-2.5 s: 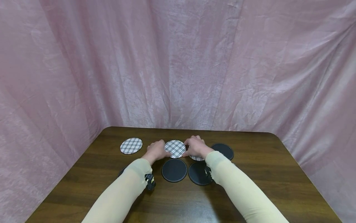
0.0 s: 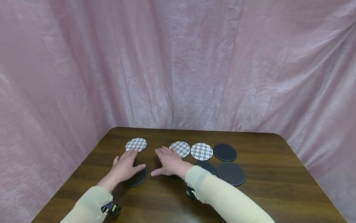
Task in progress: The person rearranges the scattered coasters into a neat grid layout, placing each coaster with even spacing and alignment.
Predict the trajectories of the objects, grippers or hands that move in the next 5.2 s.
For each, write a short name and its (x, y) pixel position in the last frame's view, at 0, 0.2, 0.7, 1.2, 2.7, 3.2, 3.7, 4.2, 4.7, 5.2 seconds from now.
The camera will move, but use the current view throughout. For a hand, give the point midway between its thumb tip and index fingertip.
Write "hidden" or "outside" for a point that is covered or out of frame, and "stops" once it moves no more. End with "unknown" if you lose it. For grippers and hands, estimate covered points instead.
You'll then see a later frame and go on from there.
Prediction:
dark brown round coaster: (135, 175) (135, 175) (135, 175) (135, 174) (134, 174) (135, 172) (142, 165) (148, 164) stops
left hand: (140, 158) (138, 161) (132, 167) (130, 174) (127, 177) (129, 175) (136, 168) (142, 167) stops
right hand: (152, 161) (150, 164) (146, 170) (142, 172) (141, 174) (142, 172) (149, 166) (154, 166) stops

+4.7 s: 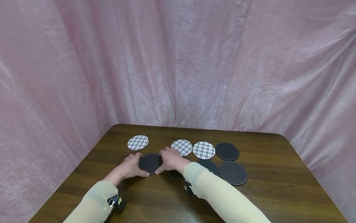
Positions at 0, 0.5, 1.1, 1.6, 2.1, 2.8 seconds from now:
left hand: (145, 165) (145, 166) (147, 166) (148, 165) (149, 166) (145, 158)
right hand: (157, 164) (158, 163) (160, 162) (160, 161) (161, 161) (161, 156)

